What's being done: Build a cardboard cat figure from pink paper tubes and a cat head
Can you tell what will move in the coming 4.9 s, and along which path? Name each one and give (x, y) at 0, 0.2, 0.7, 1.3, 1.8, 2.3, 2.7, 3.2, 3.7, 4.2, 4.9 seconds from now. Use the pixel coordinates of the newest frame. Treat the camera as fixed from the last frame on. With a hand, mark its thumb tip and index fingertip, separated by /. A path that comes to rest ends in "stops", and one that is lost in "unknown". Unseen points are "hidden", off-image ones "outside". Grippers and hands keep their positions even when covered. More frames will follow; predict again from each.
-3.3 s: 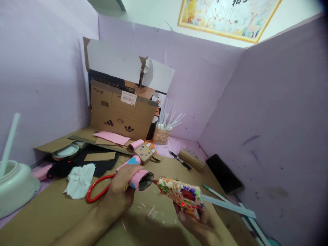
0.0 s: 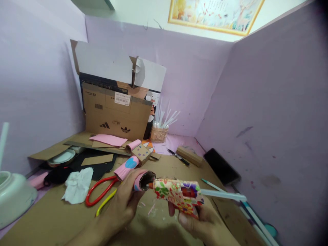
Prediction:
floral hot glue gun: (179, 194) (176, 199) (169, 205) (168, 206) (177, 193) (176, 194) (176, 193) (178, 190) (180, 188) (180, 187) (181, 186)
left hand: (141, 187)/(146, 173) (136, 183)/(141, 173) (133, 182)/(139, 171) (135, 182)/(141, 172) (142, 184)/(146, 172) (135, 183)/(145, 172) (135, 183)/(145, 172) (137, 182)/(146, 171) (136, 182)/(145, 171) (136, 181)/(144, 169) (136, 181)/(143, 169)
right hand: (178, 215)/(171, 209) (176, 221)/(169, 210) (170, 228)/(159, 199) (167, 226)/(157, 206) (174, 211)/(172, 206) (174, 210)/(169, 200) (173, 211)/(165, 198) (174, 206)/(171, 202) (176, 203)/(172, 200) (176, 203)/(172, 199) (179, 201)/(170, 190)

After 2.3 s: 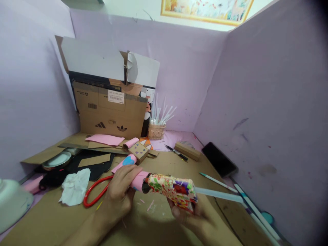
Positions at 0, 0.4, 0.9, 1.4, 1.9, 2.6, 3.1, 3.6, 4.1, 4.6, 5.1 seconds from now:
floral hot glue gun: (173, 190) (174, 189) (178, 186) (180, 183) (181, 183) (182, 182) (180, 184) (180, 184) (179, 186) (176, 191) (177, 191)
right hand: (171, 206)/(166, 196) (170, 207)/(162, 195) (171, 202)/(169, 199) (173, 199)/(170, 196) (174, 199)/(170, 195) (175, 197)/(167, 186) (175, 199)/(170, 199) (173, 198)/(178, 204) (174, 200)/(174, 204) (171, 209)/(167, 206) (171, 209)/(165, 205)

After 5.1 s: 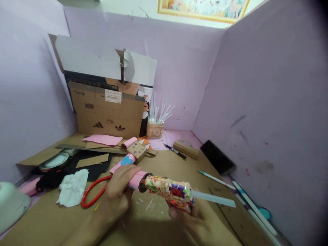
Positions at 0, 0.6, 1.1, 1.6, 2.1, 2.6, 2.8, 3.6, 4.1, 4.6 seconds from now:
pink tube with blue dots: (136, 180) (134, 178) (116, 162) (87, 155) (80, 151) (80, 152) (93, 168) (132, 160) (129, 176) (124, 183)
floral hot glue gun: (170, 191) (174, 184) (180, 170) (166, 172) (161, 168) (161, 168) (161, 168) (161, 168) (161, 168) hidden
cardboard cat head on pink tube: (132, 156) (132, 156) (132, 156) (132, 156) (137, 160) (143, 163) (155, 169) (171, 174) (176, 170) (169, 176)
left hand: (131, 181)/(141, 169) (130, 180)/(138, 168) (123, 166)/(117, 154) (94, 153)/(87, 145) (85, 152)/(82, 145) (85, 156)/(84, 146) (95, 165)/(103, 148) (139, 168)/(146, 144) (131, 184)/(135, 160) (129, 190)/(137, 169)
right hand: (167, 209)/(162, 204) (170, 199)/(171, 200) (174, 182)/(172, 179) (165, 172)/(172, 180) unknown

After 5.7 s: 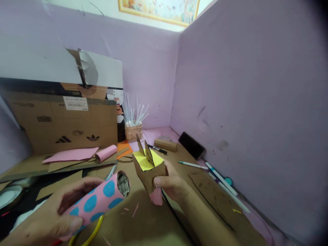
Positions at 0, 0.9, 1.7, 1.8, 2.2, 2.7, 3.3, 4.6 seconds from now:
pink tube with blue dots: (96, 203) (91, 197) (88, 195) (88, 195) (89, 194) (93, 189) (85, 189) (91, 203)
cardboard cat head on pink tube: (151, 174) (152, 174) (150, 175) (150, 175) (147, 178) (147, 177) (145, 180) (147, 176)
left hand: (84, 218)/(98, 182) (71, 213)/(96, 179) (71, 212)/(96, 179) (71, 210)/(96, 179) (70, 210)/(94, 179) (80, 201)/(102, 176) (62, 208)/(94, 178) (82, 211)/(103, 183)
right hand: (155, 185)/(144, 154) (157, 186)/(144, 153) (158, 189)/(143, 152) (158, 189)/(142, 152) (154, 194)/(141, 155) (152, 190)/(141, 156) (152, 194)/(140, 157) (150, 188)/(142, 159)

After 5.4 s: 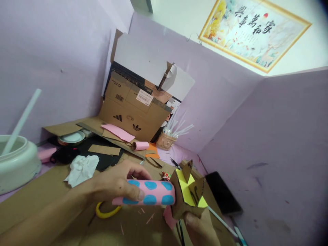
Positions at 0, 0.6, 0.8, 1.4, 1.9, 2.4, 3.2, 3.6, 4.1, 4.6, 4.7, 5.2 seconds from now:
pink tube with blue dots: (145, 193) (145, 193) (145, 194) (146, 194) (143, 194) (154, 185) (151, 184) (152, 184) (152, 184) (153, 184) (156, 185) (168, 174)
cardboard cat head on pink tube: (186, 196) (185, 197) (185, 197) (183, 195) (181, 196) (188, 192) (187, 193) (187, 194) (187, 193) (189, 193) (193, 194) (186, 197)
left hand: (143, 199)/(154, 186) (144, 202)/(154, 187) (145, 203)/(153, 188) (147, 204)/(152, 189) (143, 202)/(150, 190) (145, 175)/(150, 165) (153, 191)/(150, 176) (155, 190)/(150, 177) (153, 191)/(150, 178) (155, 191)/(151, 178) (157, 191)/(153, 173) (170, 191)/(163, 152)

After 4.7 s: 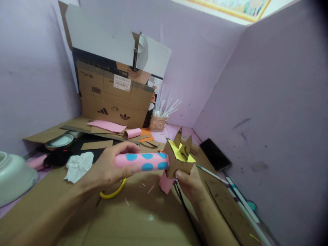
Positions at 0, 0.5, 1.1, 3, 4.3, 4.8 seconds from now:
pink tube with blue dots: (142, 162) (147, 149) (138, 159) (141, 164) stops
cardboard cat head on pink tube: (177, 161) (175, 165) (167, 174) (174, 164) stops
left hand: (141, 166)/(139, 153) (148, 163)/(142, 132) (157, 175)/(159, 155) (132, 151)/(136, 160) stops
right hand: (176, 172)/(173, 158) (181, 159)/(174, 152) (174, 165)/(167, 159) (170, 177)/(170, 150) (169, 179)/(171, 154) (170, 180)/(169, 162)

